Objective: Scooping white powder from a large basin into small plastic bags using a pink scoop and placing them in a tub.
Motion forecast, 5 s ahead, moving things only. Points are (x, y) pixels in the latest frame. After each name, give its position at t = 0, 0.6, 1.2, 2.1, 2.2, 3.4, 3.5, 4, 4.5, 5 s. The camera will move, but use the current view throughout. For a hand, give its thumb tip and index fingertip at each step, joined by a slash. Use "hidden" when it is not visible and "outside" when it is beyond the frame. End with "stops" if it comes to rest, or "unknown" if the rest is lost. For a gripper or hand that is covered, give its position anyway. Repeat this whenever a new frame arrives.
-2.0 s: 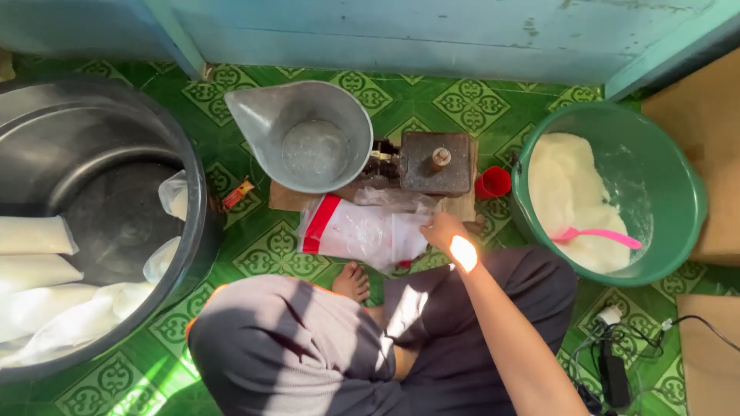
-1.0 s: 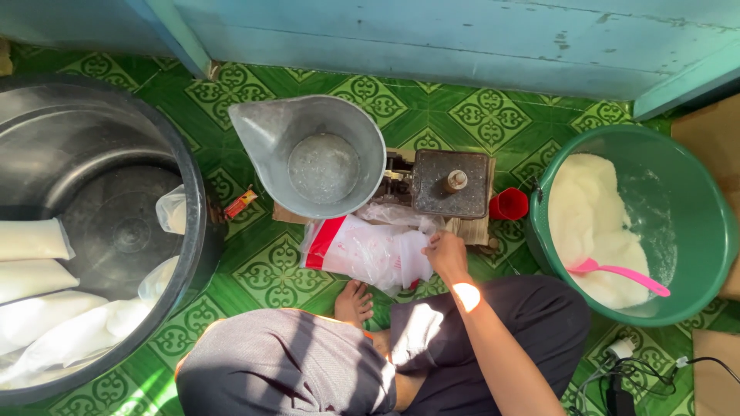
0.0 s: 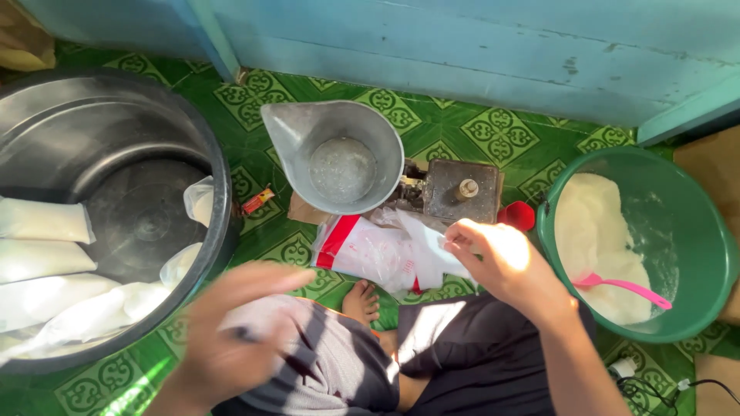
small clear plastic bag: (437, 246) (470, 243) (440, 219) (390, 249) (386, 253) (378, 228) (378, 226) (383, 231) (456, 263) (524, 273)
left hand: (379, 288)/(370, 248) (411, 246)/(409, 242) (378, 219)/(386, 196) (391, 246)/(399, 224) (396, 244)/(397, 222) (361, 225)/(373, 205) (358, 222)/(369, 201) (364, 216)/(366, 213) (437, 265)/(452, 264) (517, 265)/(539, 255)
right hand: (452, 255)/(455, 243) (526, 225)/(529, 217) (511, 217)/(510, 212) (417, 262)/(418, 242) (400, 257)/(406, 236) (394, 236)/(406, 212) (393, 239)/(402, 215) (400, 263)/(400, 252) (471, 283)/(483, 255) (541, 290)/(548, 271)

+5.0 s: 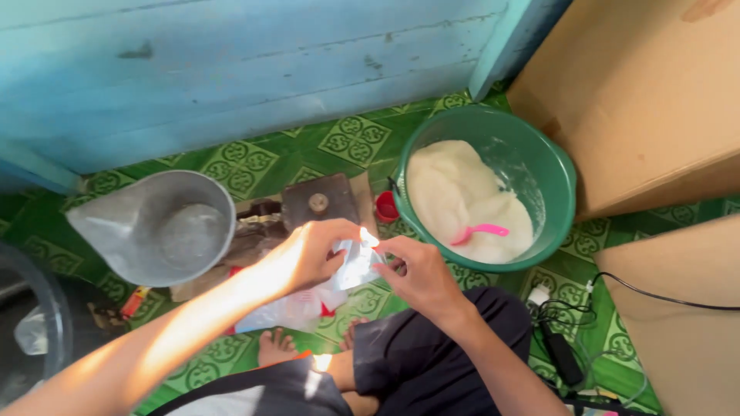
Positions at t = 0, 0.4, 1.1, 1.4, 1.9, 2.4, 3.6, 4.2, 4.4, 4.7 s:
small clear plastic bag: (356, 261) (385, 224) (402, 209) (403, 202) (399, 200) (412, 203) (410, 210) (387, 201) stops
pink plastic scoop: (479, 230) (481, 216) (484, 194) (473, 176) (430, 189) (446, 208) (483, 208) (465, 204) (459, 204) (448, 203)
left hand: (345, 258)/(361, 240) (380, 215)/(387, 203) (403, 207)/(400, 189) (406, 205)/(401, 182) (399, 209)/(395, 185) (416, 207)/(408, 182) (417, 217)/(417, 189) (416, 225)/(421, 193) stops
right hand: (380, 269)/(376, 250) (445, 223)/(449, 206) (502, 206)/(496, 211) (488, 209)/(483, 193) (440, 224)/(436, 206) (461, 231)/(452, 222) (503, 232)/(503, 219) (495, 216)/(484, 206) (485, 213)/(477, 207) (466, 206)/(463, 206)

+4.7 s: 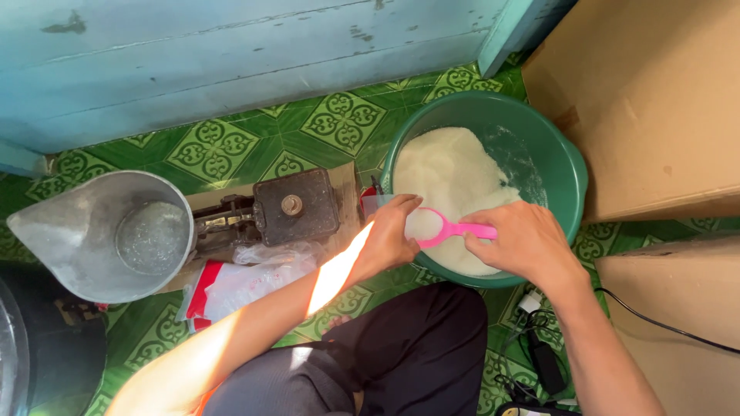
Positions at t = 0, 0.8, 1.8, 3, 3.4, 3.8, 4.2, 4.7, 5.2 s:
small clear plastic bag: (380, 210) (394, 232) (406, 222) (406, 214) (402, 217) (395, 219) (391, 222) (389, 216) (396, 221)
pink plastic scoop: (449, 230) (420, 234) (442, 202) (455, 210) (468, 216) (473, 222) (446, 224) (430, 222) (410, 223)
left hand: (412, 241)/(421, 199) (404, 248)/(404, 203) (395, 242)/(395, 201) (401, 237)/(400, 196) (400, 237)/(397, 196) (400, 239)/(399, 197) (398, 241)/(403, 198) (397, 240)/(402, 195) (398, 237)/(400, 191)
right hand: (470, 234)/(468, 228) (449, 226)/(467, 240) (448, 236)/(448, 216) (478, 236)/(470, 232) (488, 238)/(488, 228) (511, 236)/(502, 226) (480, 231)/(466, 224) (451, 228)/(449, 222) (439, 228)/(441, 236)

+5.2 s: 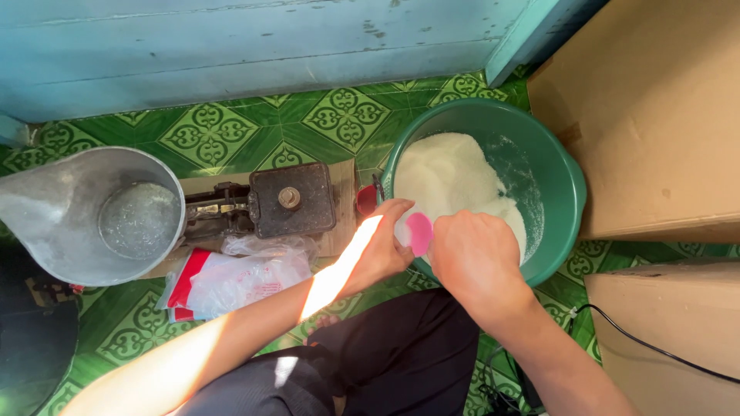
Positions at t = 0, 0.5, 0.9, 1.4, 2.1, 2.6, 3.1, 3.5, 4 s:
pink plastic scoop: (421, 235) (447, 233) (497, 217) (456, 216) (455, 227) (486, 230) (456, 234) (436, 224) (412, 221)
right hand: (451, 242)/(451, 250) (473, 239)/(474, 247) (522, 239)/(527, 231) (457, 244)/(459, 232) (472, 250)/(467, 243) (513, 254)/(511, 244) (489, 240)/(482, 238) (465, 226)/(468, 237) (447, 220)/(453, 238)

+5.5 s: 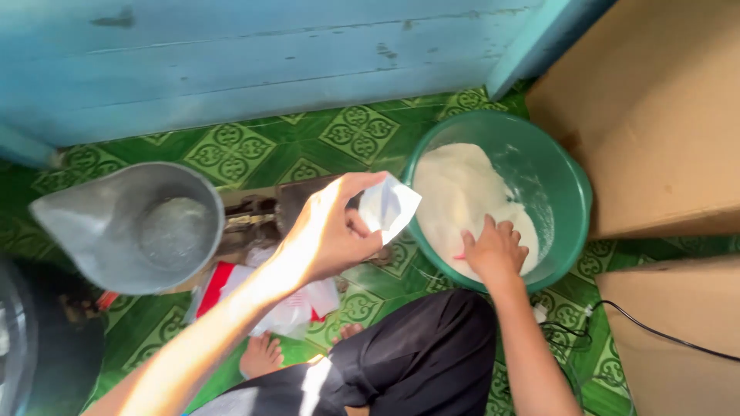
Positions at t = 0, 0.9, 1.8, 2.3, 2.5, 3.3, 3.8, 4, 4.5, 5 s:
small clear plastic bag: (387, 208) (237, 179) (278, 180) (300, 176) (300, 173) (267, 185) (260, 185) (277, 185) (288, 182) (284, 188)
pink plastic scoop: (461, 254) (492, 252) stops
left hand: (373, 240)/(379, 178) (58, 233)/(44, 200) (153, 212)/(151, 211) (194, 215)/(197, 200) (198, 209)/(200, 191) (168, 233)/(156, 212) (149, 243)/(139, 232) (180, 247)/(175, 234) (210, 254)/(199, 220) (215, 246)/(188, 224)
right hand: (466, 234)/(489, 220) (107, 199)/(83, 172) (198, 192)/(194, 175) (237, 185)/(246, 176) (238, 178)/(243, 170) (197, 183)/(194, 177) (181, 173)/(169, 171) (201, 177)/(189, 173) (245, 204)/(236, 165) (230, 193)/(232, 174)

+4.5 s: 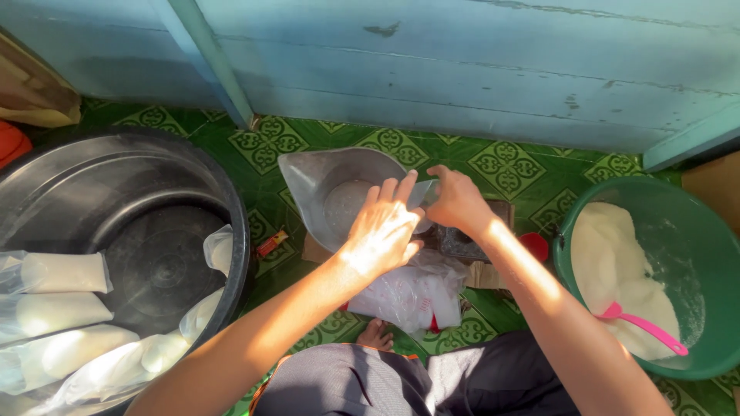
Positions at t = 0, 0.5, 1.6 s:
small clear plastic bag: (422, 199) (418, 203) (357, 211)
pink plastic scoop: (641, 325) (641, 325) (605, 317)
left hand: (415, 244)/(413, 214) (419, 239)/(401, 214) (385, 337)/(394, 338)
right hand: (431, 210)/(428, 175) (433, 198)/(433, 182) (613, 293)/(627, 279)

